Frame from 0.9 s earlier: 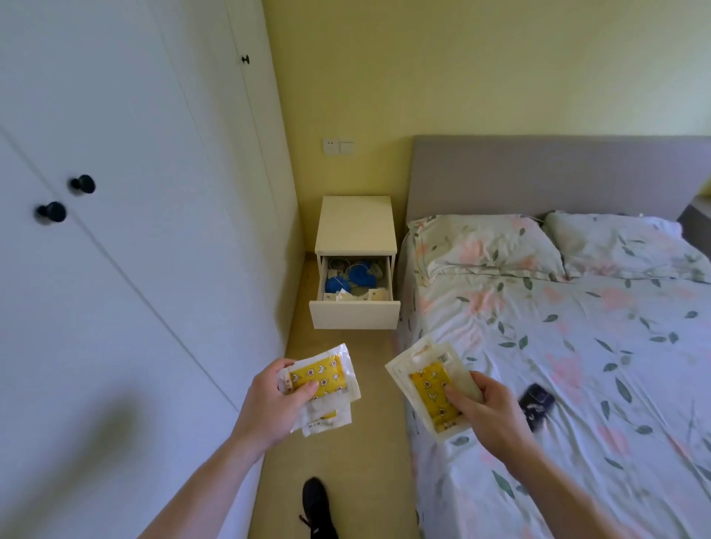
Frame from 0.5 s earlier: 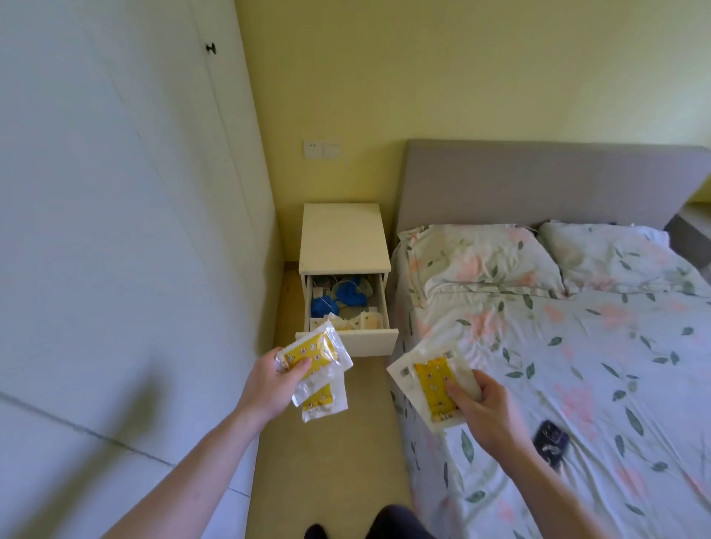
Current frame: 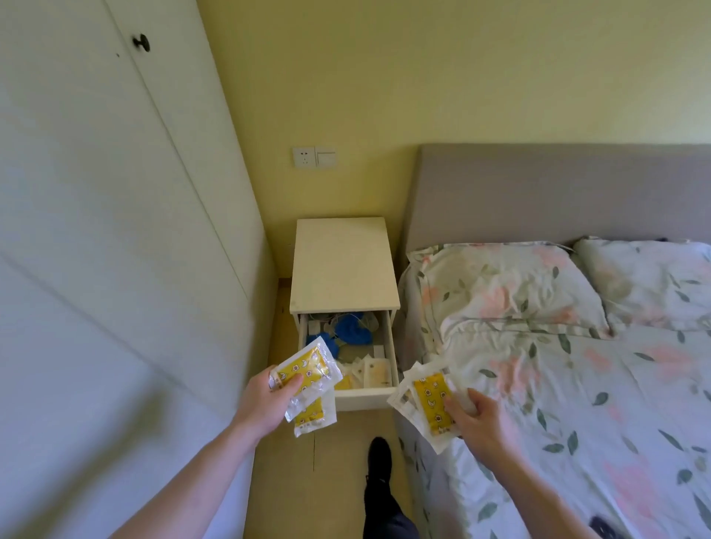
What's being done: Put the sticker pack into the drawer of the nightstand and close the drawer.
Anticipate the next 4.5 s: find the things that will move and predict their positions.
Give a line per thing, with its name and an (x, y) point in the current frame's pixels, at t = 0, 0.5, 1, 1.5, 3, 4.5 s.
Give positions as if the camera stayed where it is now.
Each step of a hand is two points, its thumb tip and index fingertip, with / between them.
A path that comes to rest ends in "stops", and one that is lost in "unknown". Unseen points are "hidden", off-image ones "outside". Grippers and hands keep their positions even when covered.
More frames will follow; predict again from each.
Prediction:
bunch of yellow sticker packs: (308, 382) (322, 328) (323, 353) (320, 367) (321, 377) (320, 367)
bunch of yellow sticker packs: (431, 402) (397, 327) (375, 363) (370, 371) (368, 376) (372, 369)
left hand: (303, 373)/(301, 374) (321, 321)/(320, 323) (322, 349)/(321, 351) (317, 358)/(313, 363) (312, 374)/(316, 365) (309, 387)/(289, 385)
right hand: (443, 394)/(450, 411) (403, 319)/(409, 330) (385, 355)/(378, 358) (383, 363)/(370, 363) (382, 373)/(371, 361) (385, 379)/(405, 373)

